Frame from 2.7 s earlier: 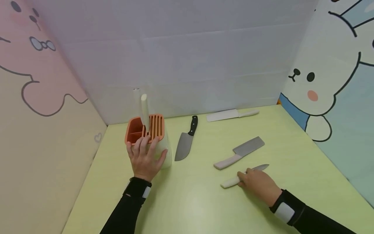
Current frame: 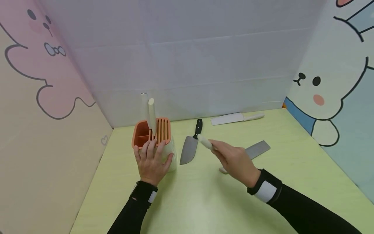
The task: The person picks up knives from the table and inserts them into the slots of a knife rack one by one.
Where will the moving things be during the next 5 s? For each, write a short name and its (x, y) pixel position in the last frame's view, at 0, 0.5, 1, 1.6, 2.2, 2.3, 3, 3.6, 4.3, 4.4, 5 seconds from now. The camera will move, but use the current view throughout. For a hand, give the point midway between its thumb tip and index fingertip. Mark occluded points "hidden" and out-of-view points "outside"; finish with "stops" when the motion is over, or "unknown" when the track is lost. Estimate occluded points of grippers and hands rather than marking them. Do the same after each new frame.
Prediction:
small cream-handled knife: (212, 148) (214, 116) (189, 104) (163, 108) (157, 117) (156, 119) (155, 126) stops
right hand: (210, 147) (211, 117) (186, 104) (161, 109) (155, 118) (155, 120) (155, 131) (156, 135) (160, 135) (167, 134) (218, 144)

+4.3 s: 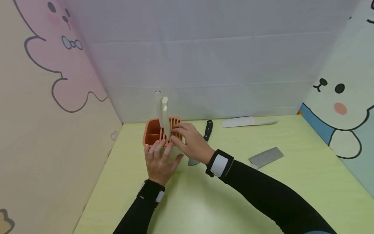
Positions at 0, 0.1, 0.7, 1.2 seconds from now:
right hand: (172, 135) (178, 134) (229, 147) (235, 147)

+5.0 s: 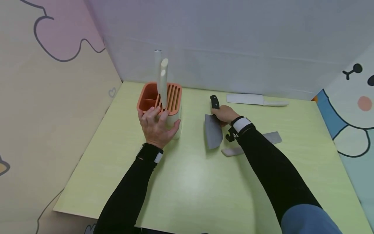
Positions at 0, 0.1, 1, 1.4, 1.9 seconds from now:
black-handled cleaver: (213, 122) (216, 122) (218, 116) (220, 109) (221, 98)
right hand: (215, 115) (215, 114) (219, 106) (228, 100) (228, 92)

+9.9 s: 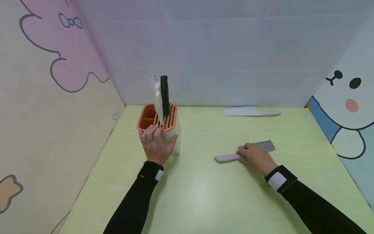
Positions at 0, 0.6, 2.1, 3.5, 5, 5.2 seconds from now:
rectangular cleaver with pale grey handle: (245, 152) (245, 155) (234, 145) (197, 95) (168, 100) (166, 103)
left hand: (168, 131) (172, 134) (172, 135) stops
right hand: (238, 157) (235, 157) (231, 145) (196, 91) (167, 95) (166, 97)

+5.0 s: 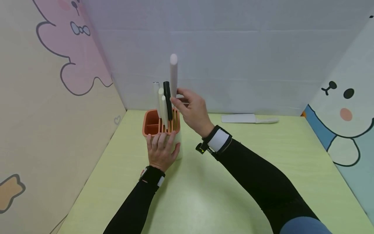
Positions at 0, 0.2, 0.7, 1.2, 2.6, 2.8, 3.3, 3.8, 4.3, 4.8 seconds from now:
rectangular cleaver with pale grey handle: (174, 98) (173, 102) (171, 110) (171, 117) (173, 120) stops
right hand: (171, 95) (170, 98) (168, 106) (169, 113) (174, 123) (175, 124) (175, 125) (173, 119) (174, 121) (185, 123)

